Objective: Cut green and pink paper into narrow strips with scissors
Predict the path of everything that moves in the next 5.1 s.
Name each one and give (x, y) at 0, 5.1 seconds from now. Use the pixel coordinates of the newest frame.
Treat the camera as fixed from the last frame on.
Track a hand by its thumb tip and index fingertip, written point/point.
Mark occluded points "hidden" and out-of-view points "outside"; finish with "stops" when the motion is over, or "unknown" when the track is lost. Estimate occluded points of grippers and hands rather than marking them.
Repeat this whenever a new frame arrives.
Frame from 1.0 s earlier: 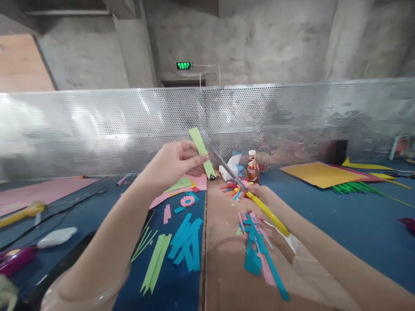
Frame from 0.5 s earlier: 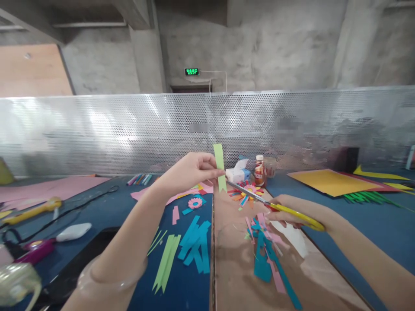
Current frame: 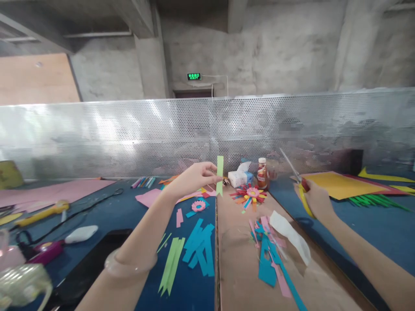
green paper strip with notched end: (220, 175) (203, 183)
left hand: (222, 181)/(222, 178) (203, 173)/(199, 181)

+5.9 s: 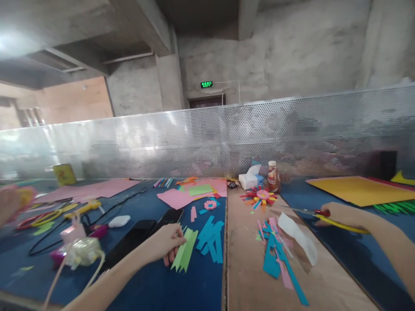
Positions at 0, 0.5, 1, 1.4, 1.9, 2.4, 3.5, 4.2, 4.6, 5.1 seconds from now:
scissors with yellow and red handles: (316, 215) (319, 217) (318, 217) (317, 217) (317, 217) hidden (305, 215) stops
narrow green paper strip: hidden hidden hidden (192, 248) (225, 201) (196, 179) hidden (239, 226) stops
left hand: (188, 240)/(183, 242) (186, 238)/(185, 239) (199, 241)/(196, 232) (198, 231)/(195, 224) (219, 199)/(215, 201) (192, 187)/(191, 185) (224, 222)/(226, 224) (235, 230)/(238, 226) (238, 234)/(238, 230) (230, 229)/(235, 234)

